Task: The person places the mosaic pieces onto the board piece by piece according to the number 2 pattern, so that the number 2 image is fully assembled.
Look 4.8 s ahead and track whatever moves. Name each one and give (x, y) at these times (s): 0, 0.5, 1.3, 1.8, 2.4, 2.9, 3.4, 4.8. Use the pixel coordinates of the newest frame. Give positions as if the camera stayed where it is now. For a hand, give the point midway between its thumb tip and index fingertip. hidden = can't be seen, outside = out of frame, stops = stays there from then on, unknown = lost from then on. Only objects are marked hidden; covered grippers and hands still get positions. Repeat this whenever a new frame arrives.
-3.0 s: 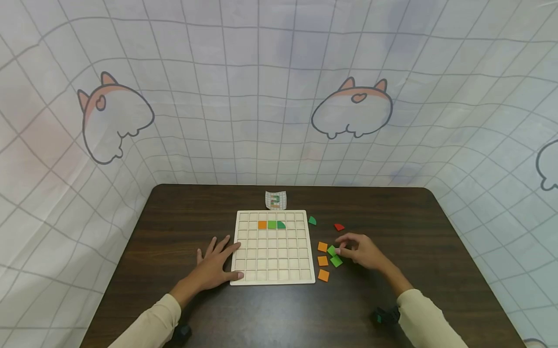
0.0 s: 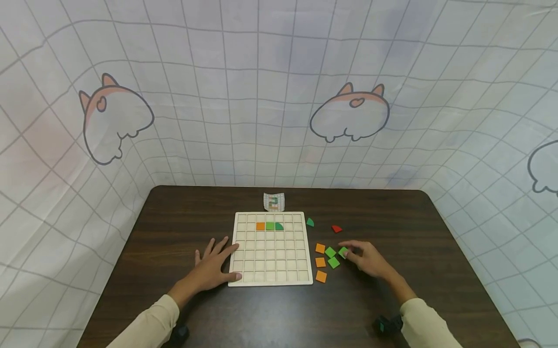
light green square tile: (344, 252) (332, 250) (307, 242) (291, 236) (283, 235) stops
right hand: (337, 246) (328, 246) (304, 239) (290, 233) (281, 233) stops

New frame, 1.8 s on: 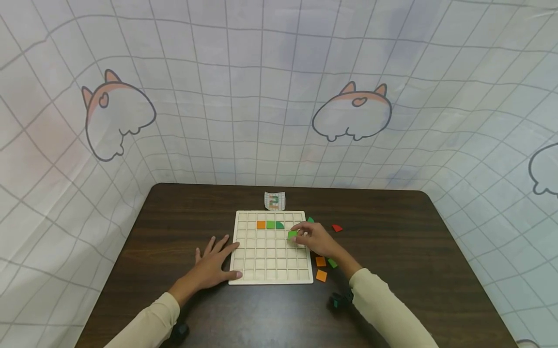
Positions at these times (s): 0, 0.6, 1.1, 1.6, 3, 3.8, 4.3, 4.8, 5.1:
light green square tile: (292, 235) (283, 234) stops
right hand: (291, 232) (281, 231) (279, 230) (278, 230) (280, 231) (291, 227) (304, 220) (309, 218) (308, 218)

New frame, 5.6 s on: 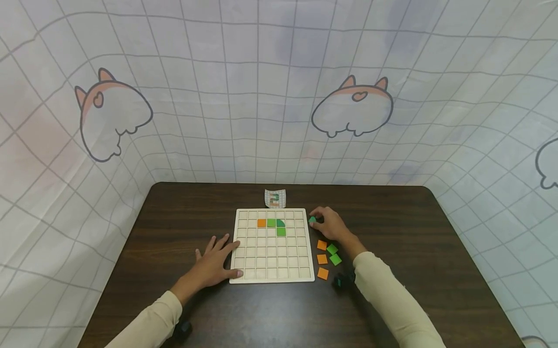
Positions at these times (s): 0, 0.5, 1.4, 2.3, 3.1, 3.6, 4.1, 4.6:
dark green quarter-circle tile: (312, 220) (313, 221) (304, 226) (291, 238) (285, 239) stops
right hand: (308, 217) (308, 218) (301, 224) (288, 236) (283, 237) stops

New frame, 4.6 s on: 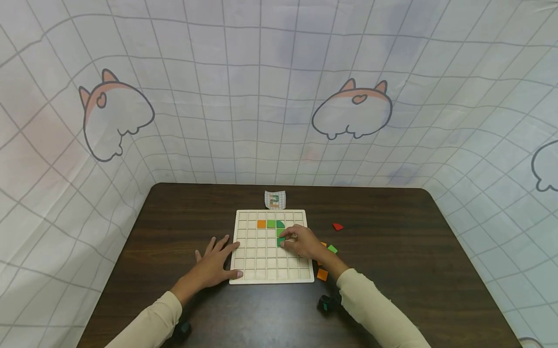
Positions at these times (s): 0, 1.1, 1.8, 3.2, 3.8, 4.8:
right hand: (279, 238) (279, 239) (278, 239) (318, 233) (331, 245) (326, 246)

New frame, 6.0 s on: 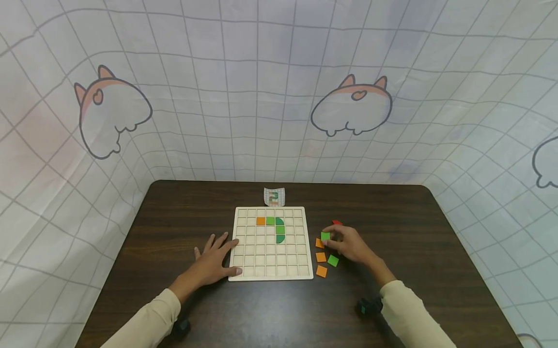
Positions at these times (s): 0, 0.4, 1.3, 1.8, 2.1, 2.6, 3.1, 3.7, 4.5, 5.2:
light green square tile: (325, 237) (317, 237) (300, 237) (289, 237) (285, 237) (278, 239) (274, 239) stops
right hand: (320, 235) (312, 235) (297, 236) (286, 235) (281, 235) (275, 237) (271, 237) stops

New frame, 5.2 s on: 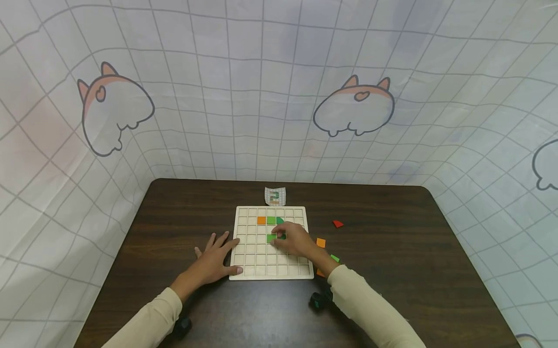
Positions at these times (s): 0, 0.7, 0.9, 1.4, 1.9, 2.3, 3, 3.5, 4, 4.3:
red quarter-circle tile: (338, 223) (338, 223) (338, 223) (338, 224) (337, 223) (337, 224) (337, 226) (335, 225) (321, 226) (311, 229)
right hand: (272, 235) (321, 222) (328, 221) (333, 221) (334, 222) (334, 223) (332, 225) (328, 225) (316, 226) (306, 228)

